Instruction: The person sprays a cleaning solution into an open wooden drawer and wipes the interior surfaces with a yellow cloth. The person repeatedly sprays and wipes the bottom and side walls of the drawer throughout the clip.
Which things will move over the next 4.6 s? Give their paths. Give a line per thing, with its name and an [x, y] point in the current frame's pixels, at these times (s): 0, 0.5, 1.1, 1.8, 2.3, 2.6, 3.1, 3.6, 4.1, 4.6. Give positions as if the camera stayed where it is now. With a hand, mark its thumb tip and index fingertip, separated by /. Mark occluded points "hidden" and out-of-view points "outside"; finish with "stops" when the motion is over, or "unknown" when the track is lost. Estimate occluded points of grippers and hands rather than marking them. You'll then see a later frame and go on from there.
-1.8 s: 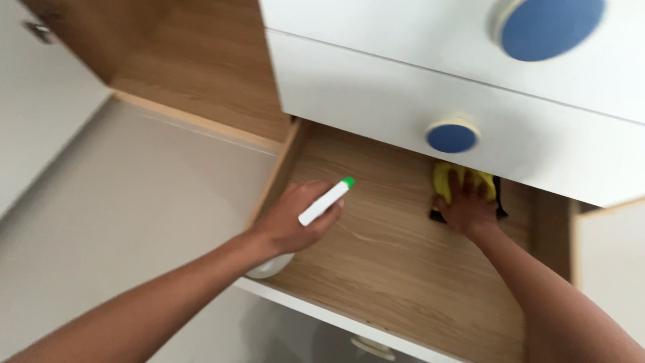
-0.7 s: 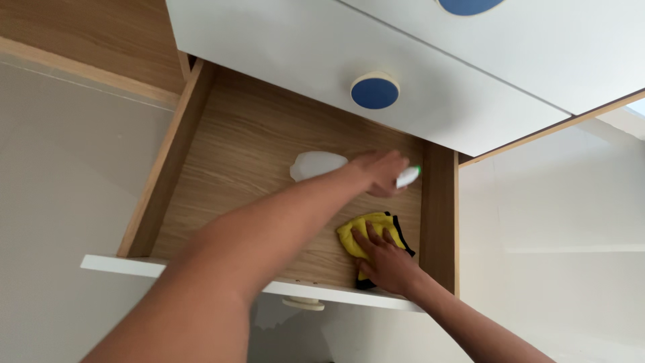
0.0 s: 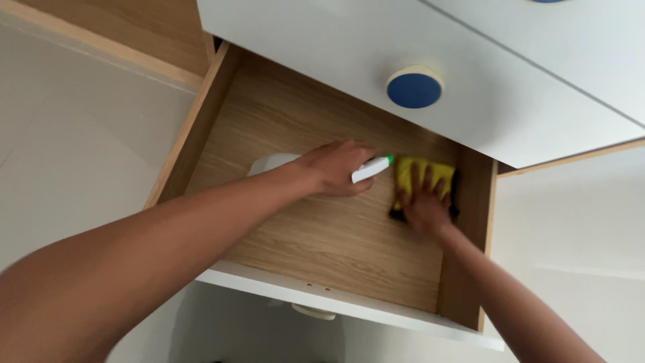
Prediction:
white spray bottle with green nozzle: [312, 169] [307, 180] [297, 198] [285, 193] [282, 202] [282, 205] [281, 201] [283, 202] [323, 205] [406, 203]
yellow cloth with black trim: [424, 186] [443, 167] [457, 227] [477, 173] [470, 219] [465, 215] [481, 173] [481, 185] [502, 287] [635, 305]
left hand: [369, 181]/[362, 172] [360, 190]/[356, 181] [352, 217]/[352, 203] [345, 217]/[344, 205] [343, 223]/[341, 212] [339, 224]/[336, 216] [338, 217]/[334, 211] [339, 217]/[335, 213] [381, 232]/[374, 225] [461, 241]/[452, 229]
right hand: [399, 191]/[415, 166] [421, 168]/[439, 147] [419, 238]/[431, 223] [447, 171]/[452, 147] [438, 233]/[446, 208] [436, 227]/[443, 203] [458, 180]/[461, 161] [454, 200]/[460, 184] [510, 275]/[511, 287] outside

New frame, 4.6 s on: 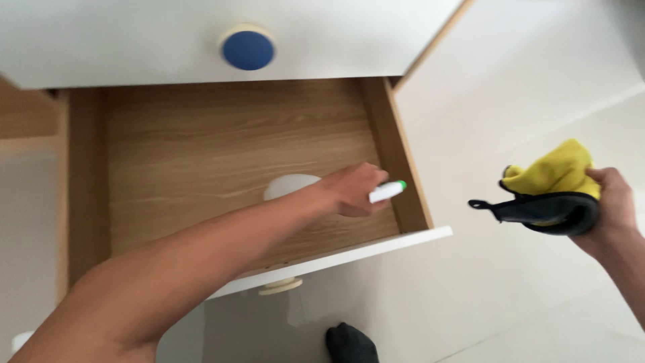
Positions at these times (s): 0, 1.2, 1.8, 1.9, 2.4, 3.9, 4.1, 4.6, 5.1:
white spray bottle with green nozzle: [322, 191] [249, 195] [230, 206] [233, 208] [239, 205] [237, 208] [240, 209] [234, 210] [220, 197]
yellow cloth with black trim: [549, 189] [404, 192] [388, 111] [389, 110] [399, 191] [395, 131] [400, 155] [446, 209] [382, 140]
left hand: [384, 202]/[373, 195] [301, 183]/[289, 186] [286, 195]/[278, 197] [287, 196]/[279, 198] [292, 198]/[285, 199] [288, 196]/[281, 197] [290, 199]/[283, 202] [288, 197]/[281, 200] [282, 178]/[273, 171]
right hand: [592, 170]/[557, 172] [400, 229]/[403, 213] [383, 145]/[378, 134] [382, 139]/[377, 131] [389, 220]/[389, 205] [390, 141]/[402, 110] [400, 171]/[410, 133] [422, 201]/[420, 183] [374, 145]/[386, 108]

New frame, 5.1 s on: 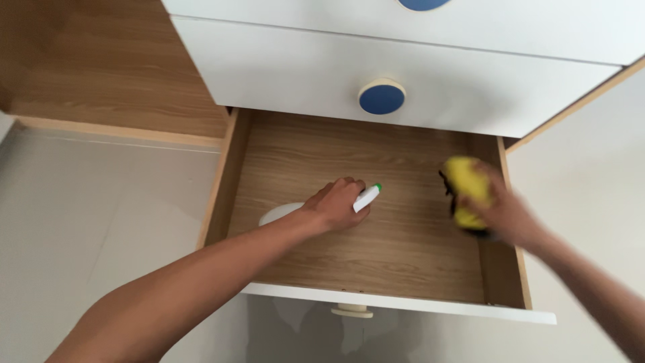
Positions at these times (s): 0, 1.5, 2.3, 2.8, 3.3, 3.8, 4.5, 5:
white spray bottle with green nozzle: [314, 211] [257, 221] [257, 221] [275, 192] [195, 282] [197, 300] [276, 275] [239, 335]
yellow cloth with black trim: [468, 194] [360, 170] [364, 165] [426, 165] [311, 148] [317, 152] [421, 189] [357, 209]
left hand: [367, 207]/[361, 200] [285, 172]/[279, 171] [290, 200]/[272, 158] [322, 169]/[307, 145] [243, 219]/[226, 244] [254, 231]/[232, 260] [344, 226]/[316, 244] [302, 262]/[279, 288]
right hand: [458, 197]/[477, 165] [332, 185]/[340, 155] [352, 182]/[353, 156] [401, 176]/[411, 149] [290, 165]/[291, 139] [301, 171]/[299, 144] [412, 207]/[404, 183] [353, 241]/[333, 226]

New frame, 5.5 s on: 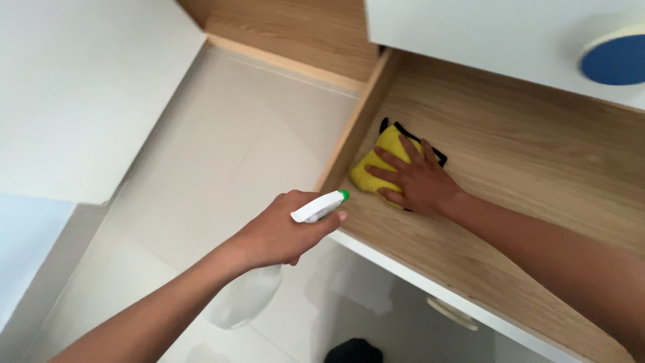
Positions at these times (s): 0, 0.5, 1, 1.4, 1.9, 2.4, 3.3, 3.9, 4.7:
white spray bottle with green nozzle: [272, 262] [331, 246] [322, 252] [269, 274] [274, 273] [365, 253] [276, 235] [291, 173] [281, 235]
yellow cloth with black trim: [395, 162] [535, 232] [538, 259] [402, 220] [396, 213] [605, 310] [413, 143] [459, 143] [389, 135]
left hand: [345, 217]/[336, 224] [417, 223]/[384, 234] [397, 225]/[362, 236] [334, 231]/[316, 248] [338, 235]/[325, 246] [442, 235]/[425, 242] [336, 195]/[327, 198] [349, 152]/[342, 149] [319, 217]/[306, 214]
right hand: [380, 193]/[366, 168] [523, 268]/[492, 235] [535, 310]/[493, 277] [412, 257]/[384, 248] [397, 249]/[372, 230] [643, 354]/[571, 306] [402, 162]/[401, 131] [439, 166]/[447, 127] [370, 164]/[370, 127]

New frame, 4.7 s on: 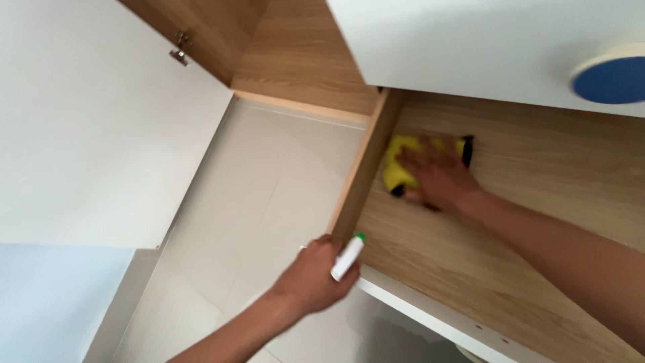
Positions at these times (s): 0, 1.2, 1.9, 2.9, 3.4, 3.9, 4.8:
white spray bottle with green nozzle: [317, 290] [305, 316] [311, 296] [321, 300] [330, 282] [327, 256] [317, 298]
yellow cloth with black trim: [421, 164] [393, 234] [437, 113] [439, 260] [442, 170] [439, 170] [434, 133]
left hand: [356, 268]/[341, 264] [343, 274]/[343, 261] [347, 271]/[344, 253] [387, 253]/[365, 265] [382, 237]/[369, 233] [386, 210]/[354, 203] [361, 270]/[350, 264]
right hand: [405, 197]/[399, 158] [396, 273]/[367, 237] [415, 141]/[416, 104] [447, 302]/[415, 265] [431, 198]/[420, 166] [426, 195]/[417, 165] [414, 155]/[413, 125]

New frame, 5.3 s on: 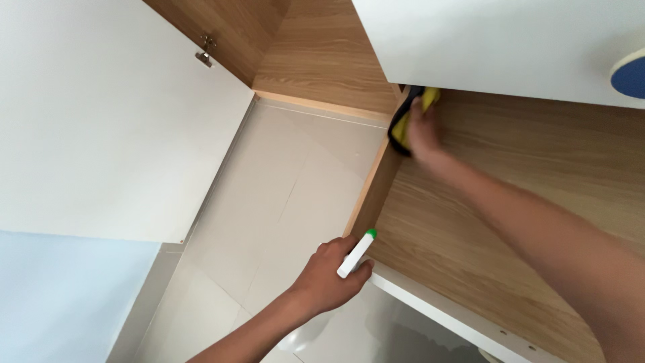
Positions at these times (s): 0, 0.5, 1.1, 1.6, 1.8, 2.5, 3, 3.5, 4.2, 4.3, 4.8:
white spray bottle with green nozzle: [324, 294] [328, 295] [344, 292] [309, 301] [291, 316] [315, 321] [340, 305] [350, 299] [318, 316] [315, 314] [314, 311]
yellow cloth with black trim: [411, 119] [366, 205] [433, 99] [401, 182] [380, 227] [384, 154] [503, 221] [485, 202] [386, 201] [386, 192] [412, 102]
left hand: [371, 265]/[356, 266] [367, 270]/[361, 261] [373, 277]/[367, 264] [344, 255]/[345, 259] [327, 271]/[335, 264] [350, 251]/[340, 285] [359, 213]/[362, 248] [372, 194]/[378, 231] [350, 223]/[356, 251] [350, 225]/[350, 259] [350, 228]/[345, 266]
right hand: [418, 97]/[417, 97] [366, 195]/[370, 187] [445, 76]/[448, 87] [417, 194]/[401, 166] [403, 245]/[366, 235] [405, 159]/[377, 151] [532, 230]/[497, 212] [510, 209]/[477, 189] [395, 225]/[365, 210] [400, 211]/[368, 200] [431, 111]/[411, 96]

